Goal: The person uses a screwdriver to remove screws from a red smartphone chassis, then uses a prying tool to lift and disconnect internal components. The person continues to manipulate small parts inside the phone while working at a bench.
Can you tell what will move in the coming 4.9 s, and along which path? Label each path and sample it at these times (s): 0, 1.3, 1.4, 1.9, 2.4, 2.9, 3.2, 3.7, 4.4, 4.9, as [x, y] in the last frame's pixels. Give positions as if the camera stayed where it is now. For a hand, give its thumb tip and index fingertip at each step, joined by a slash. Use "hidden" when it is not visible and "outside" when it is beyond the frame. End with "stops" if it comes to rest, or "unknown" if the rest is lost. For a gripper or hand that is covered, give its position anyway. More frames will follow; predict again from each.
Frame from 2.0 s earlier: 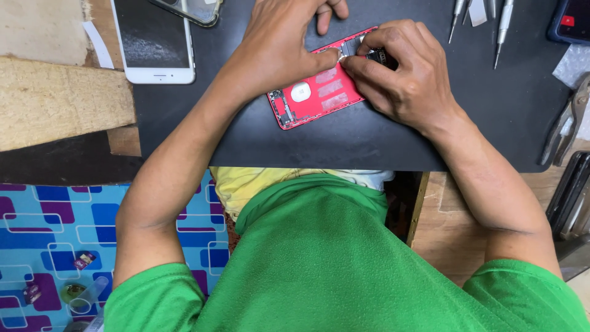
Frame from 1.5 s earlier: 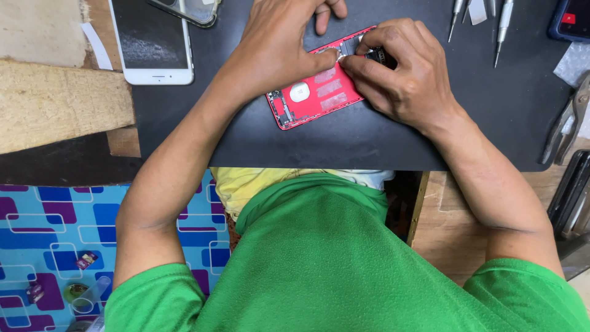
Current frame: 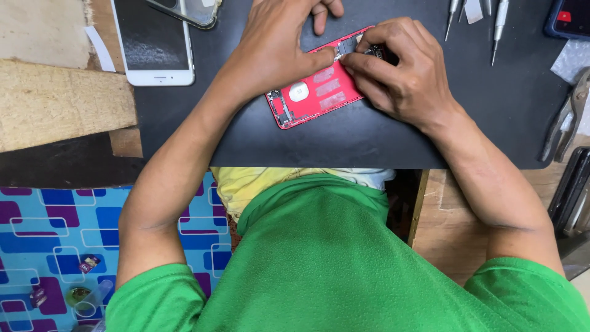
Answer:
left hand: [328, 53]/[336, 16] [334, 59]/[338, 16] [333, 59]/[337, 15] [331, 58]/[326, 22] [331, 60]/[320, 26] [330, 53]/[327, 19] [331, 56]/[320, 26] [332, 58]/[321, 25] [332, 55]/[320, 26] [327, 53]/[330, 12]
right hand: [349, 61]/[347, 56] [347, 60]/[347, 59] [347, 60]/[348, 58] [347, 62]/[346, 58] [345, 62]/[346, 59] [351, 60]/[350, 56] [357, 52]/[354, 51] [356, 53]/[353, 51] [357, 51]/[354, 51] [352, 64]/[352, 50]

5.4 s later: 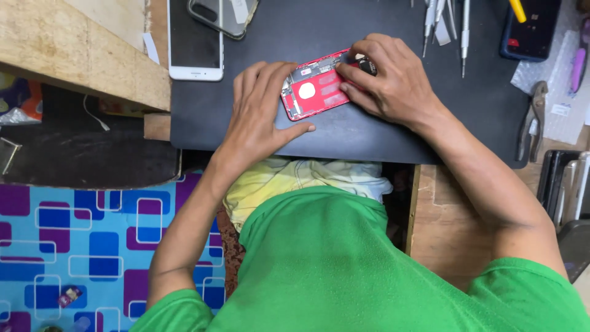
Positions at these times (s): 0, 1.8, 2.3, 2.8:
red smartphone chassis: [328, 82] [345, 65] stops
left hand: [318, 127]/[296, 68] [305, 95]/[310, 43] [308, 89]/[314, 44] [322, 88]/[301, 10]

